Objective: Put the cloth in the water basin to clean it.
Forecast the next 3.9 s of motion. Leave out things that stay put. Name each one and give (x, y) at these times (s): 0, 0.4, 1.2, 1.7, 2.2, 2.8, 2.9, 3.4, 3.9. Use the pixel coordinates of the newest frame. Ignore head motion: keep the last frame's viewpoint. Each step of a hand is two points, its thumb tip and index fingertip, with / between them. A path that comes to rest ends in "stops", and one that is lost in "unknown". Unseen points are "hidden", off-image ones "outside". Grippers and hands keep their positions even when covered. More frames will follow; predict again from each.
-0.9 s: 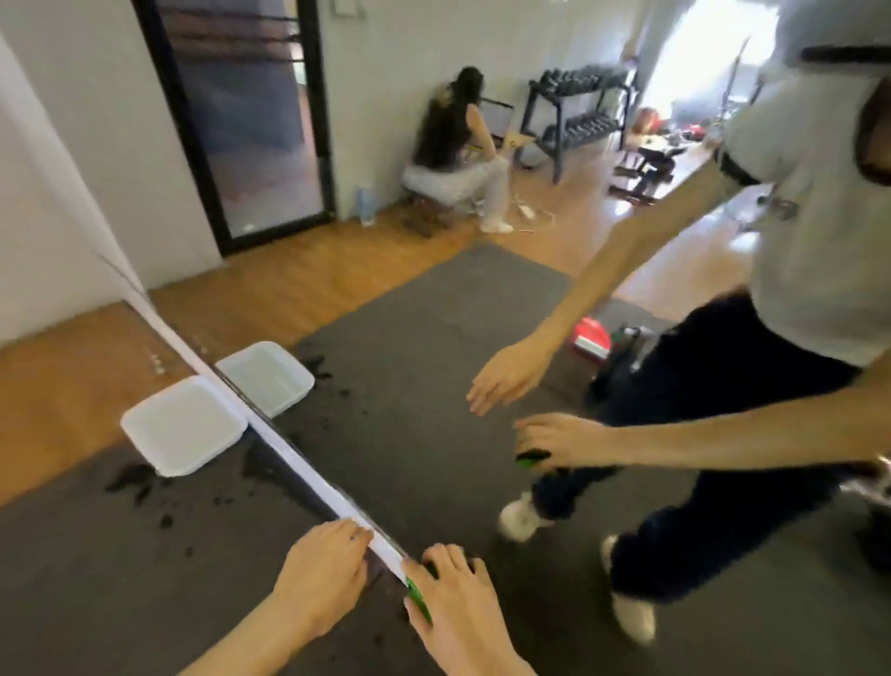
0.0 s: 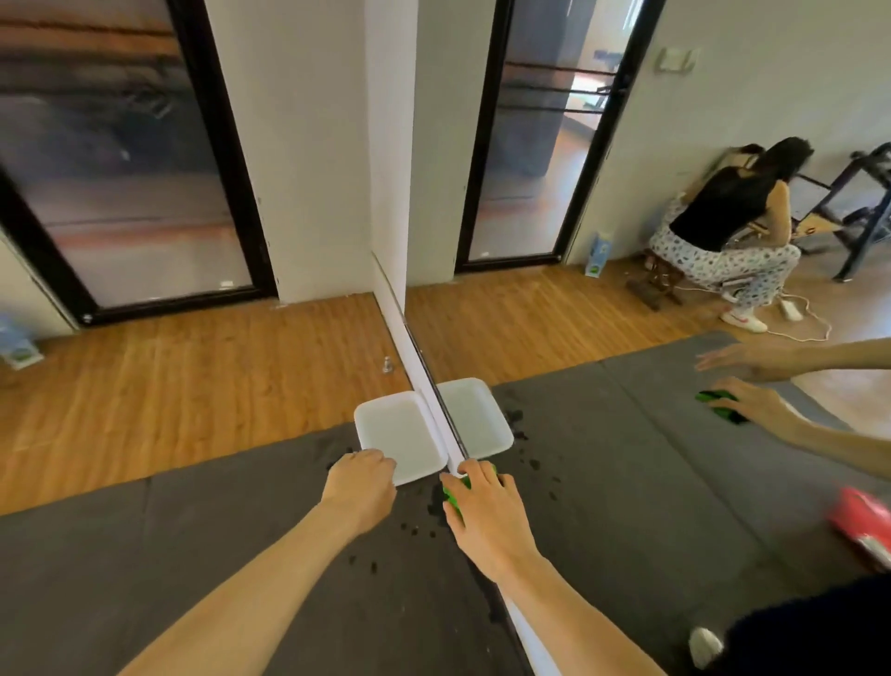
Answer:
green cloth with black trim: (457, 495) (410, 388) (363, 299) (370, 320) (369, 353) (368, 373) (367, 372) (360, 383) (361, 412)
left hand: (386, 471)/(391, 467) (361, 372)/(364, 370) (334, 290)/(338, 295) (371, 315)/(375, 311) (368, 354)/(372, 355) (367, 355)/(364, 367) (375, 359)/(373, 375) (355, 380)/(354, 388) (348, 409)/(334, 400)
right hand: (450, 520)/(453, 492) (408, 423)/(410, 392) (353, 294)/(358, 292) (373, 306)/(367, 312) (372, 346)/(369, 345) (378, 374)/(372, 370) (373, 372)/(366, 367) (369, 379)/(363, 371) (380, 416)/(382, 415)

